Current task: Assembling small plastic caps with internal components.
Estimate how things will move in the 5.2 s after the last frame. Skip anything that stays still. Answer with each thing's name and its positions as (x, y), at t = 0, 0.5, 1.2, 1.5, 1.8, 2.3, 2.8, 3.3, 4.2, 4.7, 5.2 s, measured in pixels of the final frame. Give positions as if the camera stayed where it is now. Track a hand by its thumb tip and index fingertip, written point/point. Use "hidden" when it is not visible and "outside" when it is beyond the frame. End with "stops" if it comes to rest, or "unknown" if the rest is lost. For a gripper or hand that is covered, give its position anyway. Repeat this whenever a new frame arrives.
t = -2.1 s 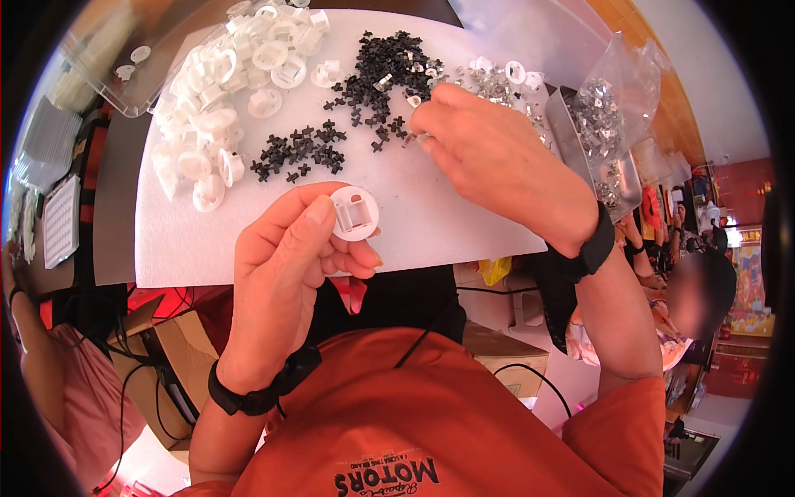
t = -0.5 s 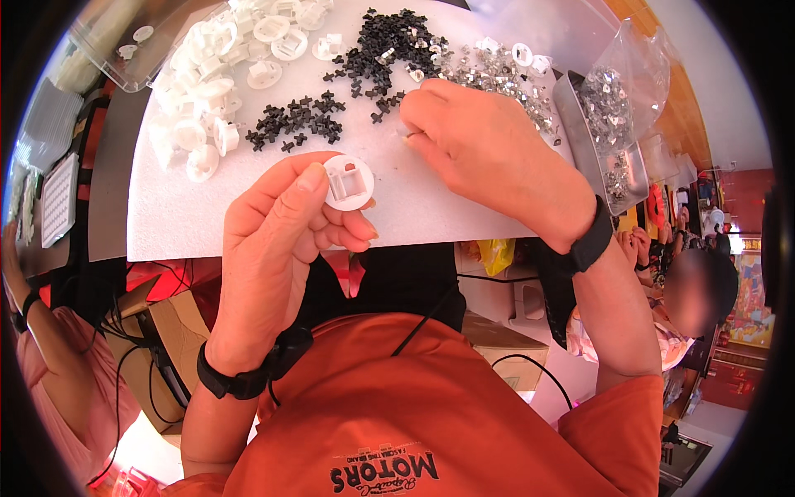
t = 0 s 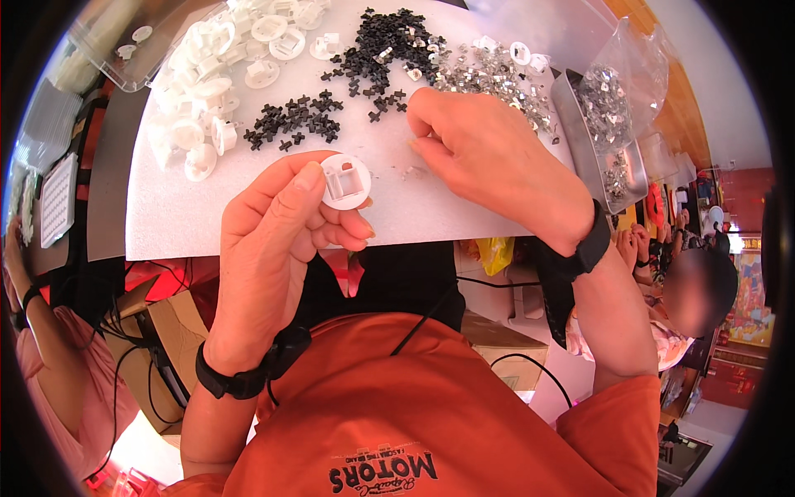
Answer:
white round plastic cap: (344, 180) (343, 180) (343, 180) (348, 182) (353, 187) (346, 182) (346, 179) (349, 174) (330, 185) (314, 179) (306, 177)
small metal clip: (411, 139) (414, 174) (412, 160) (410, 159) (379, 175) (348, 186) (348, 183) hidden hidden (312, 180) (305, 180)
right hand: (433, 134)/(438, 131) (436, 179)/(441, 172) (438, 156)/(440, 148) (427, 159)/(434, 153) (400, 168)/(408, 166) (390, 197)/(369, 184) (391, 196)/(362, 178) (367, 193)/(368, 191) (349, 211)/(346, 210) (416, 115)/(394, 99) (383, 115)/(388, 112)

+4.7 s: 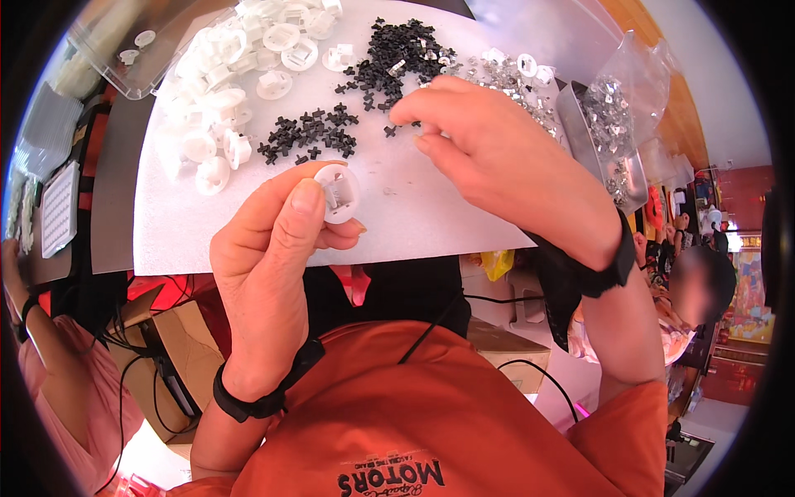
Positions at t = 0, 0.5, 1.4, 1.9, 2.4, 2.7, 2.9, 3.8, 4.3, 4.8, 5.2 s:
white round plastic cap: (337, 194) (328, 192) (332, 213) (332, 222) (363, 246) (363, 243) (365, 238) (372, 237) (378, 242) stops
small metal clip: (335, 195) (327, 194) (329, 214) (328, 223) (363, 248) (363, 245) (364, 241) (375, 244) (381, 249) (385, 243) (389, 239)
black cross-shaped plastic piece: (390, 130) (388, 133) (384, 137) (385, 139) (352, 223) (352, 227) (353, 223) (365, 232) (372, 236) (376, 234) (378, 233)
left hand: (306, 183)/(333, 167) (282, 174)/(331, 165) (279, 175)/(340, 193) (282, 181)/(343, 206) (320, 176)/(374, 238) (321, 177)/(368, 242) (327, 170)/(368, 236) (343, 240)/(386, 212) (356, 243)/(397, 221) (376, 235)/(395, 228) (367, 238)/(399, 219)
right hand: (434, 131)/(412, 114) (399, 128)/(403, 125) (407, 136)/(400, 131) (401, 133)/(401, 127) (377, 230)/(376, 230) (380, 223)/(382, 222) (383, 213)/(384, 214) (391, 234)/(405, 242) (398, 241)/(416, 248) (398, 243)/(409, 249) (404, 236)/(417, 248)

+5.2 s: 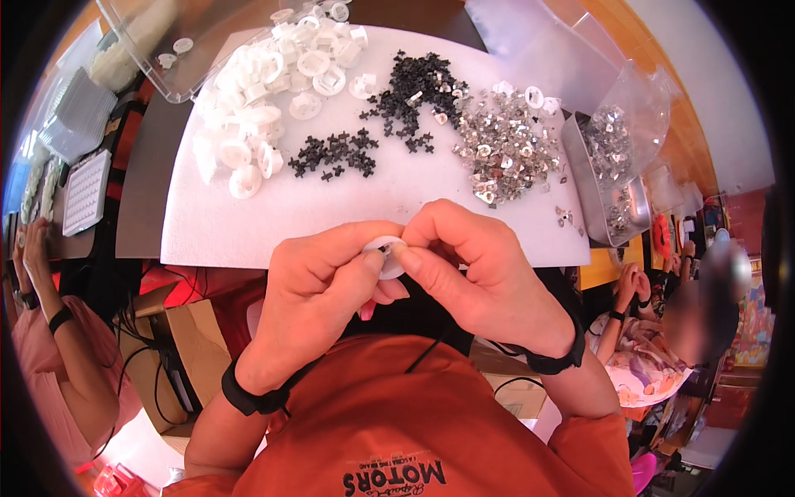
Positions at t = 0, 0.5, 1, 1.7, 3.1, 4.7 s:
white round plastic cap: (386, 256) (396, 244) (405, 233) hidden hidden hidden
white round plastic cap: (364, 86) (364, 86) (364, 86) (364, 86) (408, 209) (377, 202)
left hand: (375, 253)/(404, 239) (378, 244)/(410, 222) (402, 233)/(409, 195) (381, 230)/(394, 207) (374, 206)/(400, 175) (343, 190)/(379, 182)
right hand: (407, 253)/(418, 263) (410, 235)/(426, 248) (425, 228)/(439, 236) (384, 82)/(386, 63) (426, 194)/(435, 213) (459, 181)/(456, 174)

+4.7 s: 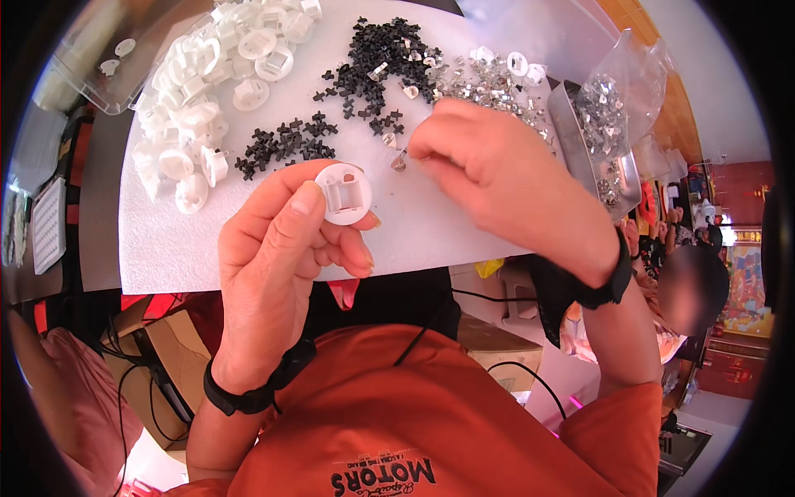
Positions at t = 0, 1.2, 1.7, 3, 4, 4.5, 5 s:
white round plastic cap: (343, 194) (355, 206) (356, 206) (351, 202) (260, 200) (257, 201) (254, 206)
small metal clip: (400, 160) (359, 219) (354, 210) (352, 209) (257, 207) (253, 208) (250, 214)
black cross-shaped plastic piece: hidden hidden hidden hidden (328, 159) (344, 159) (346, 174)
left hand: (300, 187)/(344, 171) (323, 192)/(362, 181) (321, 192)/(357, 178) (336, 209)/(353, 177) (209, 205)/(254, 171) (205, 205)/(253, 173) (203, 210)/(250, 177)
right hand: (439, 161)/(436, 152) (386, 220)/(399, 221) (394, 212)/(396, 206) (377, 215)/(374, 214) (366, 157)/(347, 145) (367, 164)/(369, 156) (379, 178)/(377, 169)

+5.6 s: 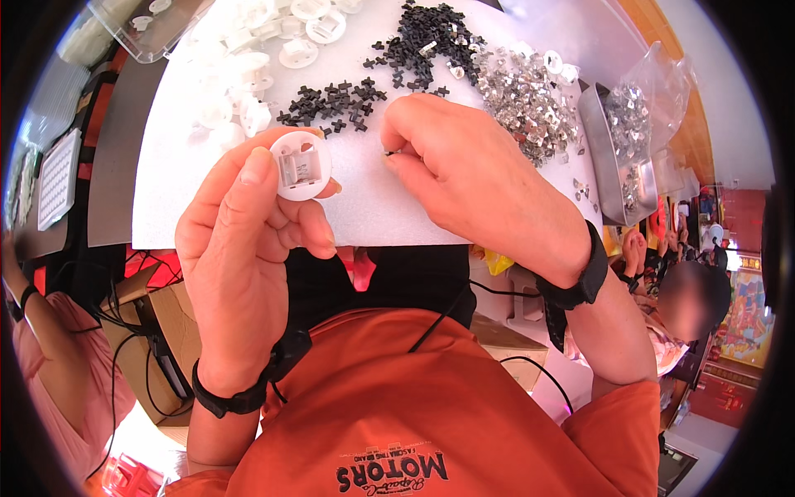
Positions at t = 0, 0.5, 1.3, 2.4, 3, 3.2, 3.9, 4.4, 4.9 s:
white round plastic cap: (301, 165) (328, 176) (381, 218) (388, 231) (406, 235) (405, 236) (406, 236) (412, 245) (412, 244)
small metal clip: (301, 168) (328, 179) (381, 222) (386, 237) (407, 242) (406, 242) (404, 241) (410, 245) (415, 249)
black cross-shaped plastic piece: (389, 153) (387, 168) (375, 196) hidden (397, 229) (397, 228) (400, 229) (404, 233) (407, 237)
left hand: (250, 154)/(301, 130) (273, 158)/(328, 141) (323, 163)/(381, 216) (356, 161)/(399, 216) (373, 225)/(407, 207) (378, 236)/(409, 207) (384, 231)/(413, 212) (410, 237)/(425, 218) (389, 248)/(428, 219)
right hand: (408, 150)/(411, 142) (405, 174)/(400, 165) (401, 196)/(400, 197) (395, 215)/(408, 199) (415, 222)/(434, 235) (416, 225)/(431, 236) (419, 229)/(432, 239) (432, 242)/(436, 243) (439, 236)/(452, 246)

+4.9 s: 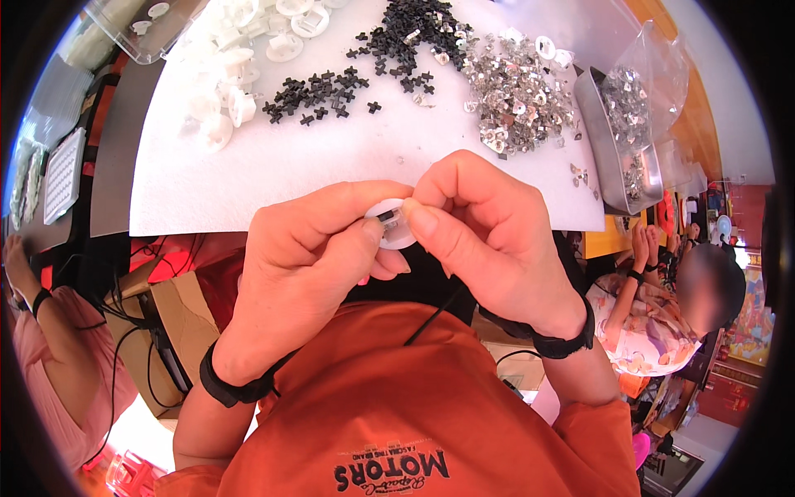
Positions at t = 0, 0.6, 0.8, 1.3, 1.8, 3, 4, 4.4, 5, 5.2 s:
white round plastic cap: (311, 20) (311, 20) (311, 20) (311, 20) (311, 20) (311, 20) (340, 121) (400, 193) (366, 149) (364, 146)
left hand: (369, 229)/(409, 199) (373, 229)/(409, 203) (380, 231)/(409, 213) (372, 234)/(413, 211) (385, 224)/(413, 210) (380, 183)/(394, 162) (314, 135)/(349, 103) (380, 208)/(411, 177) (331, 124)/(373, 127) (325, 121)/(372, 125)
right hand: (418, 213)/(433, 225) (417, 221)/(423, 227) (417, 224)/(430, 232) (418, 223)/(432, 232) (414, 218)/(429, 227) outside (373, 120)/(390, 139) (433, 225)/(432, 231) (449, 100)/(448, 95) (442, 98)/(442, 92)

